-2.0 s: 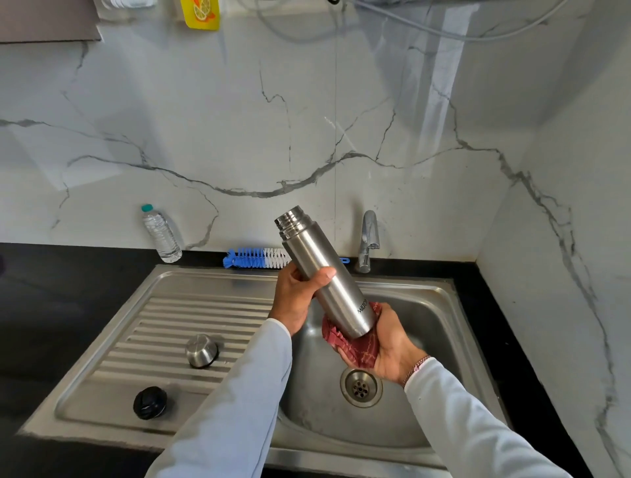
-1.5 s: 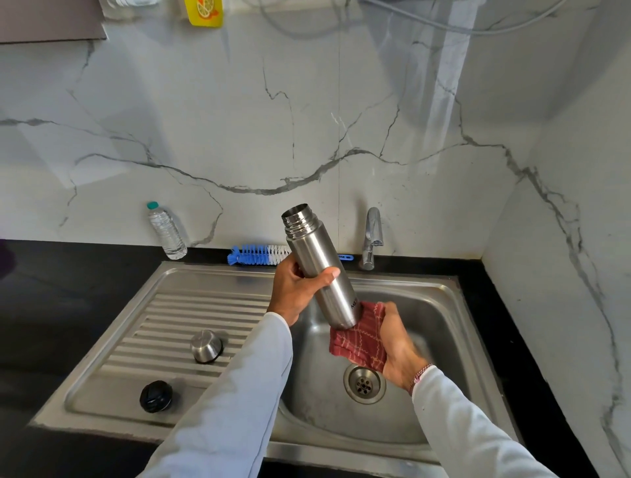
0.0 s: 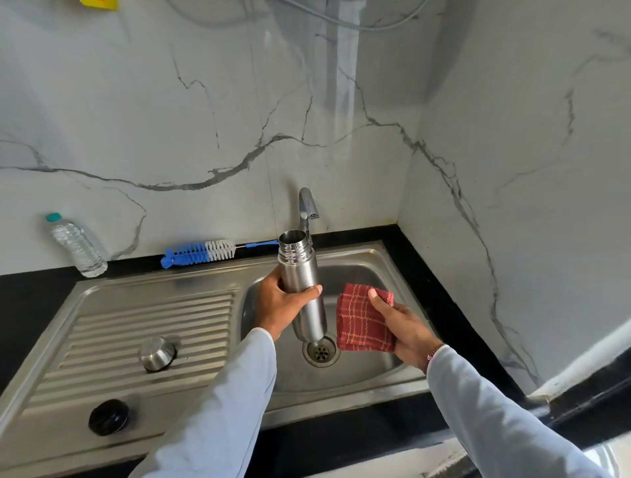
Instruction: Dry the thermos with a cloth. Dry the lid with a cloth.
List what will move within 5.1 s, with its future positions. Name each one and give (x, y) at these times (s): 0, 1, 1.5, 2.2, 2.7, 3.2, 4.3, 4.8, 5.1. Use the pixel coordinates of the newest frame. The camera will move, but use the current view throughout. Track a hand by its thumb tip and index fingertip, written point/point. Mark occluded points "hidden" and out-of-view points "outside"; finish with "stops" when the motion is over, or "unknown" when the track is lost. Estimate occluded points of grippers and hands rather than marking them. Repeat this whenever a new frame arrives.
stainless steel thermos: (302, 286) (44, 370) outside (14, 406) stops
red checked cloth: (364, 318) (226, 353) (160, 344) (180, 337) (195, 338) (237, 332) (260, 273) (275, 259) (267, 263)
steel cup lid: (157, 354) (157, 354) (157, 354) (157, 354) (157, 354) (157, 352) (240, 292) hidden hidden
left hand: (319, 291)/(302, 276) (73, 368)/(38, 358) (12, 399)/outside (38, 408)/(8, 397) (5, 405)/outside (160, 363)/(134, 362) (251, 298)/(237, 274) (246, 244)/(272, 256) (229, 256)/(276, 257)
right hand: (366, 294)/(368, 305) (218, 321)/(222, 330) (150, 318)/(164, 324) (171, 314)/(189, 316) (188, 315)/(199, 319) (230, 310)/(234, 313) (259, 259)/(258, 259) (271, 263)/(270, 245) (275, 274)/(266, 248)

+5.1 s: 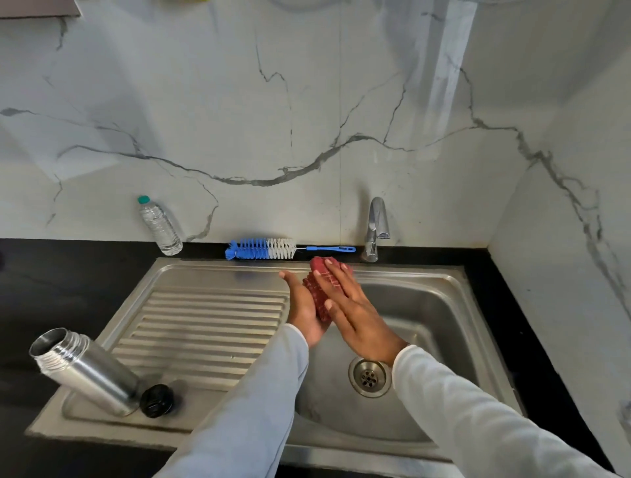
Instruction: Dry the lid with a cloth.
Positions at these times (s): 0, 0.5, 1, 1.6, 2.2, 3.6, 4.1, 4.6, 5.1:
red checked cloth: (321, 287) (332, 282) (346, 305) (326, 297) (333, 314) (340, 299) (345, 284) (331, 284) (330, 312)
steel cup lid: hidden hidden (337, 295) (331, 293) (326, 291) (327, 305) (324, 290) stops
left hand: (283, 269)/(334, 275) (289, 256)/(332, 273) (306, 258)/(333, 259) (289, 250)/(344, 278) (302, 254)/(330, 251) (306, 268)/(321, 277) (307, 265)/(328, 283) (325, 259)/(340, 265) (326, 263)/(332, 284)
right hand: (328, 301)/(322, 269) (327, 287)/(335, 277) (345, 264)/(324, 278) (315, 324)/(313, 282) (345, 266)/(326, 313) (340, 283)/(332, 285) (342, 271)/(336, 275) (325, 302)/(343, 262) (348, 309)/(323, 297)

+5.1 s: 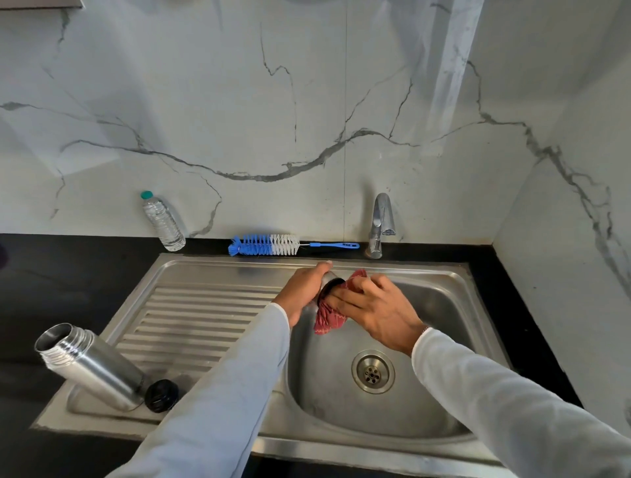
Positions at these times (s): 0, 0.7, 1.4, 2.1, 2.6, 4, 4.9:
red checked cloth: (335, 309) (338, 311) (332, 299) (336, 288) (350, 290) (318, 301) (306, 311)
steel cup lid: (330, 287) (323, 298) (323, 280) (327, 291) (331, 298) hidden (288, 324)
left hand: (331, 259)/(336, 280) (326, 273)/(326, 298) (327, 272)/(332, 296) (326, 268)/(328, 299) (331, 264)/(339, 290) (300, 270)/(334, 287) (281, 305)/(301, 311)
right hand: (354, 306)/(328, 294) (349, 306)/(332, 301) (326, 315)/(341, 303) (326, 312)/(335, 300) (342, 288)/(339, 300) (320, 321)/(310, 283) (287, 311)/(300, 323)

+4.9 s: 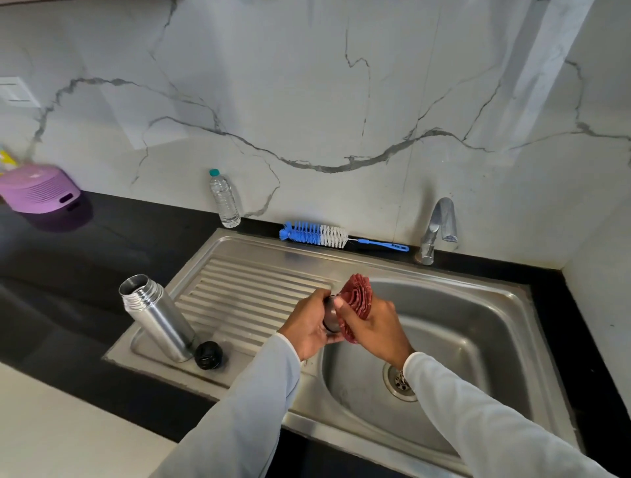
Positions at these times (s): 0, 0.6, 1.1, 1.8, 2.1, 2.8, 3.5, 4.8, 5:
red checked cloth: (355, 304) (297, 347) (270, 349) (309, 330) (311, 332) (331, 321) (407, 299) (423, 302) (432, 299)
steel cup lid: (332, 313) (271, 354) (240, 375) (244, 362) stops
black thermos stopper: (208, 355) (208, 355) (208, 355) (208, 355) (207, 356) (248, 300) (388, 299) (397, 305) (407, 302)
left hand: (329, 294)/(347, 303) (253, 320)/(256, 345) (245, 366)/(233, 370) (247, 375)/(223, 368) (219, 366)/(196, 348) (266, 312)/(245, 291) (408, 318)/(397, 286) (405, 291)/(412, 307) (410, 286)/(423, 300)
right hand: (337, 300)/(347, 313) (274, 334)/(279, 337) (247, 344)/(257, 343) (293, 318)/(298, 317) (301, 318)/(301, 319) (342, 290)/(325, 300) (424, 279)/(402, 281) (414, 303)/(418, 285) (418, 300)/(424, 281)

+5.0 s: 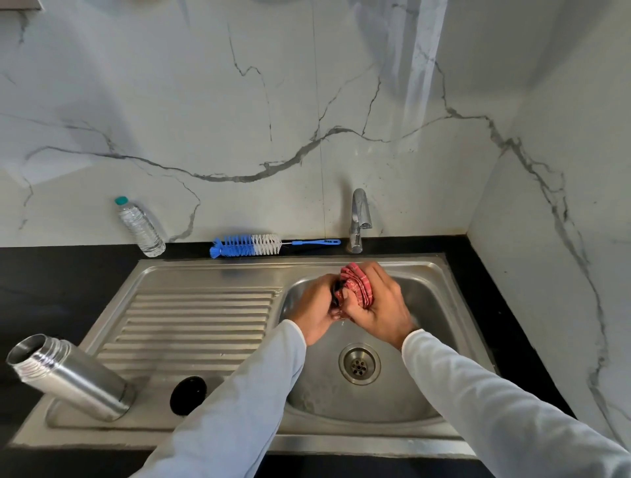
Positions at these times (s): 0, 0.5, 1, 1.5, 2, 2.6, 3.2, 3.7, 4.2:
red checked cloth: (356, 285) (360, 300) (348, 290) (370, 311) (353, 276) (382, 279) (359, 287) (364, 287) (360, 281)
black thermos stopper: (337, 293) (345, 295) (348, 296) (350, 298) (349, 292) (347, 284) (338, 283) (334, 282) (341, 292)
left hand: (337, 277)/(350, 288) (341, 279)/(340, 281) (352, 283)/(365, 284) (354, 289)/(351, 283) (347, 292)/(344, 281) (344, 294)/(336, 279) (346, 285)/(330, 272) (350, 294)/(337, 271) (347, 292)/(339, 280)
right hand: (344, 289)/(348, 270) (353, 268)/(350, 286) (338, 296)/(338, 270) (350, 272)/(349, 299) (342, 284)/(347, 266) (371, 258)/(373, 271) (369, 267)/(345, 272) (398, 270)/(357, 270) (361, 275)/(351, 276)

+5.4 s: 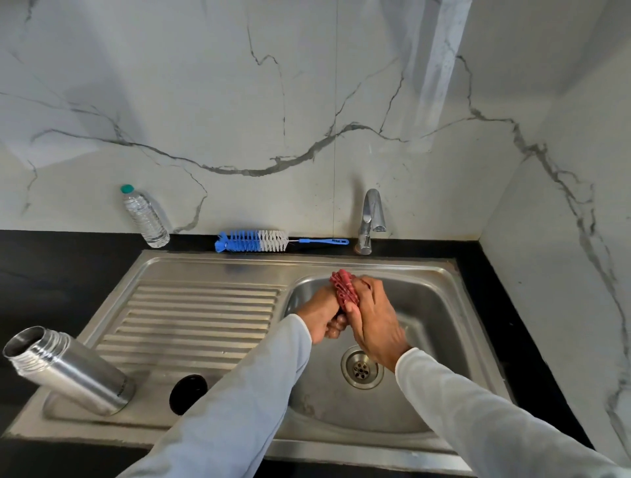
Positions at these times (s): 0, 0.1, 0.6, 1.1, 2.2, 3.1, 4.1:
red checked cloth: (344, 289) (347, 274) (361, 292) (354, 274) (337, 273) (407, 345) (565, 473)
black thermos stopper: hidden hidden (348, 287) hidden hidden (373, 314) (478, 419)
left hand: (345, 287)/(349, 305) (337, 273)/(354, 294) (364, 290)/(352, 280) (357, 300)/(346, 282) (343, 307)/(339, 266) (389, 332)/(374, 310) (497, 452)/(476, 410)
right hand: (348, 298)/(350, 277) (352, 283)/(351, 275) (373, 272)/(350, 280) (343, 281)/(348, 263) (343, 282)/(337, 265) (424, 313)/(409, 329) (577, 460)/(588, 464)

